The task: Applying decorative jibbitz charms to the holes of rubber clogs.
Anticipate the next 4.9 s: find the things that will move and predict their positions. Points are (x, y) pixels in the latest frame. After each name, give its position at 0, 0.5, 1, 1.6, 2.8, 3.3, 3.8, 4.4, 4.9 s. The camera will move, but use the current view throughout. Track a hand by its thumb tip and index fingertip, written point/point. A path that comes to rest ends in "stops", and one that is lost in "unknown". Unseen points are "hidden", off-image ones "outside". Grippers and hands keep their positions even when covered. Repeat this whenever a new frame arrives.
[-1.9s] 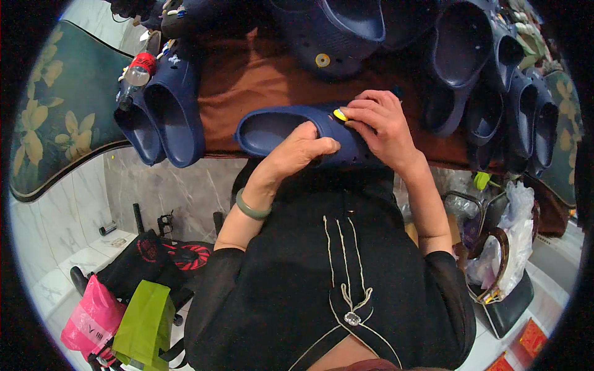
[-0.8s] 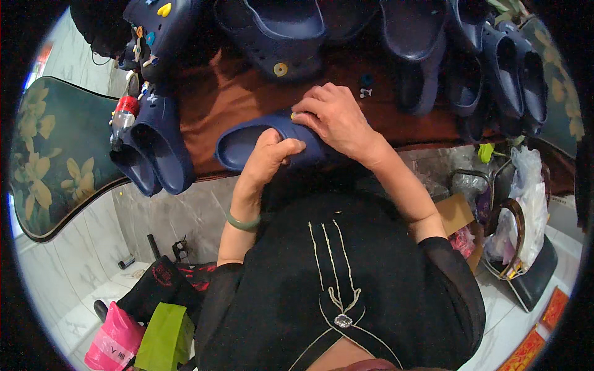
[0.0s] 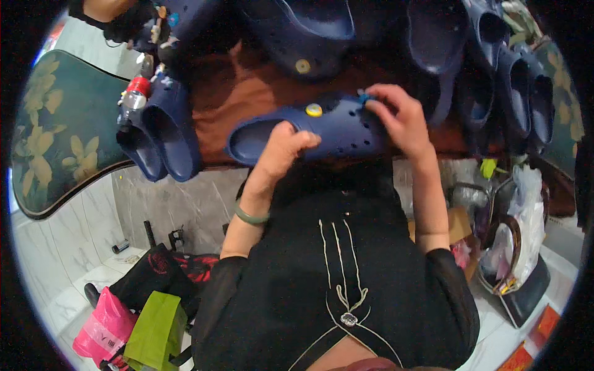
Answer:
navy rubber clog: (308, 130) (310, 138) (308, 142) (315, 140) (314, 136) (315, 135) (295, 129) (306, 125) (303, 126)
round yellow charm: (314, 109) (324, 115) (324, 114) (323, 121) (321, 109) (321, 109) (285, 105) (303, 99) (302, 99)
blue flower charm: (364, 96) (358, 106) (352, 116) (359, 127) (353, 119) (354, 115) (320, 103) (337, 95) (338, 96)
small white figure charm: hidden hidden hidden hidden hidden hidden (383, 105) (358, 137) (326, 141)
left hand: (315, 135)/(315, 139) (330, 136)/(327, 144) (327, 134)/(325, 141) (324, 152)/(334, 136) (320, 124)/(310, 140) (319, 129)/(307, 142) (281, 121)/(278, 129) (303, 112)/(302, 126) (312, 117)/(313, 128)
right hand: (373, 104)/(376, 94) (368, 132)/(365, 117) (362, 129)/(357, 116) (358, 132)/(354, 104) (355, 121)/(355, 109) (364, 118)/(362, 105) (386, 109)/(387, 98) (362, 138)/(363, 130) (333, 142)/(336, 138)

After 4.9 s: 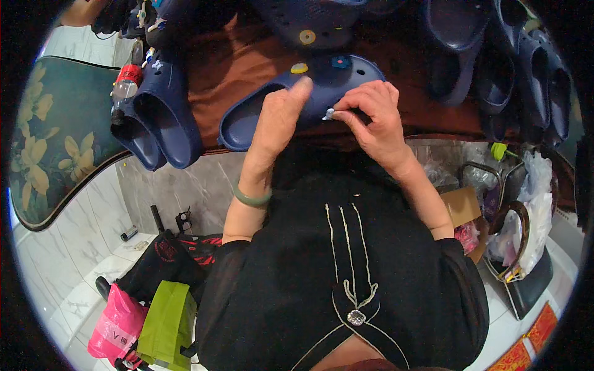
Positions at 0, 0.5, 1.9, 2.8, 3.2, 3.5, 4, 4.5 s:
navy rubber clog: (302, 98) (309, 97) (282, 105) (281, 108) (280, 109) (281, 110) (280, 111) (289, 107)
round yellow charm: (299, 68) (298, 69) (278, 77) (278, 77) (278, 82) (278, 83) (278, 85) (278, 79)
blue flower charm: (341, 62) (341, 63) (320, 73) stops
small white figure charm: (329, 114) (325, 111) (303, 119) (305, 118) (307, 126) (307, 126) (307, 129) (304, 119)
left hand: (311, 88)/(314, 100) (329, 116)/(322, 106) (306, 121)/(301, 109) (308, 121)/(303, 108) (308, 129)/(302, 113) (309, 129)/(302, 114) (310, 134)/(302, 120) (305, 122)/(299, 108)
right hand: (338, 115)/(340, 110) (346, 119)/(344, 112) (349, 105)/(341, 99) (339, 128)/(328, 103) (335, 120)/(337, 102) (331, 114)/(341, 76) (328, 114)/(335, 81) (374, 65)/(374, 53)

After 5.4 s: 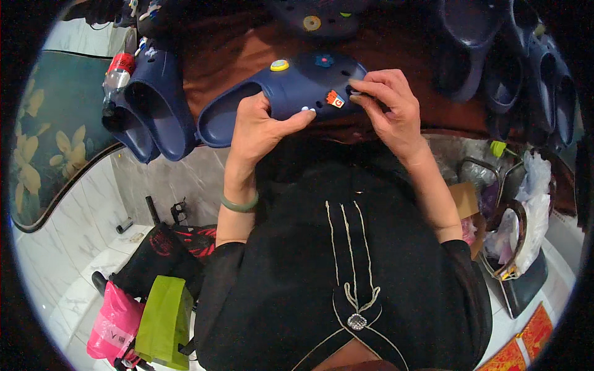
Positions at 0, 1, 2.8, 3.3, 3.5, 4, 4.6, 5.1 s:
round yellow charm: (279, 65) (282, 65) (286, 63) (287, 66) (284, 71) (274, 66) (283, 75) (237, 82)
blue flower charm: (324, 60) (326, 61) (333, 64) (330, 64) (328, 69) (318, 58) (325, 66) (272, 53)
small white figure charm: (308, 109) (311, 111) (312, 111) (315, 112) (313, 116) (310, 106) (316, 118) (281, 117)
red french fries charm: (335, 99) (337, 101) (338, 104) (338, 103) (337, 107) (334, 96) (338, 103) (302, 93)
round pale blue charm: (351, 90) (352, 93) (354, 98) (352, 96) (349, 99) (346, 85) (352, 95) (314, 75)
left hand: (311, 113)/(304, 97) (312, 115)/(306, 100) (313, 116)/(309, 101) (315, 116)/(310, 100) (314, 121)/(309, 106) (311, 113)/(305, 97) (321, 130)/(295, 127) (290, 122)/(275, 107)
right hand: (356, 99)/(354, 81) (361, 100)/(360, 88) (360, 100)/(364, 84) (355, 97)/(361, 82) (352, 99)/(357, 86) (375, 61)/(373, 58) (376, 75)/(377, 74) (371, 81)/(372, 78)

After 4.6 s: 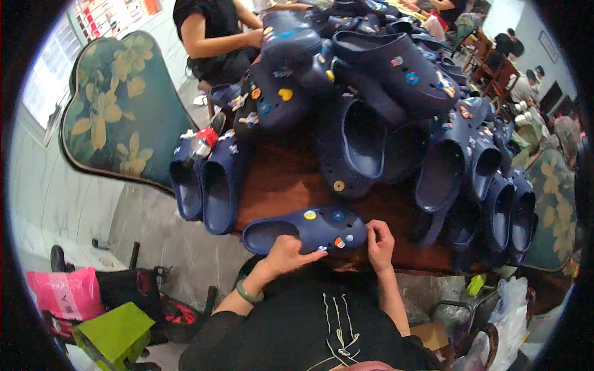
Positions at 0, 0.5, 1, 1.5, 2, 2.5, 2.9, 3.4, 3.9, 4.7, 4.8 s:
navy rubber clog: (306, 231) (304, 222) (266, 196) (359, 190) (510, 112) (459, 80) (465, 85) stops
navy rubber clog: (522, 211) (522, 211) (522, 211) (522, 211) (522, 211) (522, 211) (522, 211) (522, 211) (527, 197) (374, 213) (358, 222)
round yellow charm: (310, 214) (286, 208) (248, 190) (321, 219) (492, 73) hidden hidden hidden hidden hidden hidden
blue flower charm: (338, 216) (312, 199) (262, 168) (327, 179) (495, 56) hidden hidden hidden hidden hidden hidden
small white figure charm: (322, 249) (303, 239) (260, 206) (375, 238) hidden hidden hidden hidden hidden hidden hidden
red french fries charm: (339, 242) (321, 229) (268, 183) (374, 205) (518, 69) hidden hidden hidden hidden hidden hidden
round pale blue charm: (349, 238) (331, 220) (273, 169) (373, 180) hidden hidden hidden hidden hidden hidden hidden
small white figure charm: hidden hidden hidden hidden hidden hidden hidden hidden hidden (367, 238) (348, 246)
left hand: (323, 257)/(306, 251) (308, 244)/(301, 232) (256, 212)/(258, 206) (346, 276)/(354, 261) (352, 245)/(353, 232) (355, 243)/(353, 229) (353, 241)/(354, 232) (345, 236)/(348, 229) (348, 239)/(350, 232) (358, 245)/(357, 211) (342, 231)/(348, 210)
right hand: (369, 228)/(369, 227) (364, 232)/(365, 230) (365, 230)/(366, 229) (359, 265)/(390, 233) (507, 138)/(508, 125) (469, 76)/(464, 76) (504, 95)/(509, 114) (528, 216)/(529, 226) (534, 217)/(533, 218) (368, 262)/(386, 243) (352, 274)/(365, 252)

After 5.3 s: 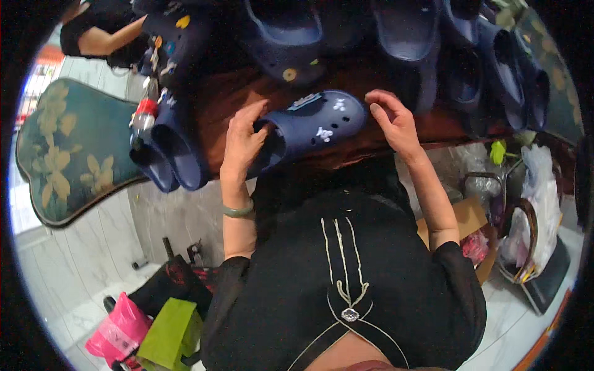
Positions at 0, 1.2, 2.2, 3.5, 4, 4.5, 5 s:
navy rubber clog: (308, 126) (290, 137) (291, 141) (286, 138) (286, 132) (288, 135) (280, 142)
blue Alice lettering charm: (304, 101) (307, 111) (306, 116) (336, 93) (336, 93) (341, 94) (312, 105)
small white figure charm: (340, 105) (346, 90) stops
small white figure charm: (324, 134) (324, 150) (324, 153) (322, 138) (340, 108) hidden hidden
left hand: (261, 126)/(263, 106) (311, 148)/(312, 137) (310, 150)/(311, 139) (308, 134)/(308, 126) (306, 139)/(307, 128) (301, 146)/(303, 135) (305, 156)/(304, 142)
right hand: (373, 109)/(369, 97) (345, 93)/(346, 88) (312, 115)/(311, 105) (325, 148)/(321, 112) (335, 112)/(336, 99) (344, 95)/(341, 81) (324, 110)/(320, 101)

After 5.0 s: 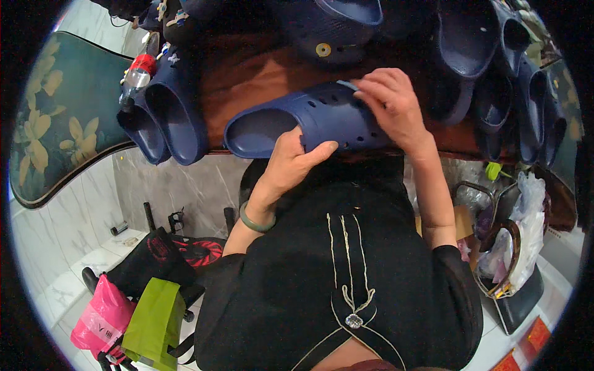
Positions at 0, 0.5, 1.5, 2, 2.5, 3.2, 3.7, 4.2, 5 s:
navy rubber clog: (308, 122) (304, 125) (310, 107) (312, 106) (312, 110) (323, 111) (322, 105) (321, 104) (318, 112)
blue Alice lettering charm: (348, 85) (326, 101) (333, 80) (334, 77) (331, 82) (334, 82) (331, 76) (331, 79) (329, 84)
left hand: (332, 143)/(330, 125) (332, 146)/(328, 130) (333, 114)/(332, 102) (335, 117)/(336, 106) (334, 120)/(334, 104) (326, 120)/(329, 107) (322, 112)/(324, 100) (323, 114)/(323, 104) (321, 122)/(321, 108)
right hand: (360, 94)/(359, 83) (356, 110)/(344, 99) (385, 90)/(383, 71) (387, 87)/(393, 67) (384, 86)/(392, 67) (380, 81)/(387, 64) (381, 81)/(389, 65) (380, 87)/(388, 70) (391, 90)/(390, 75)

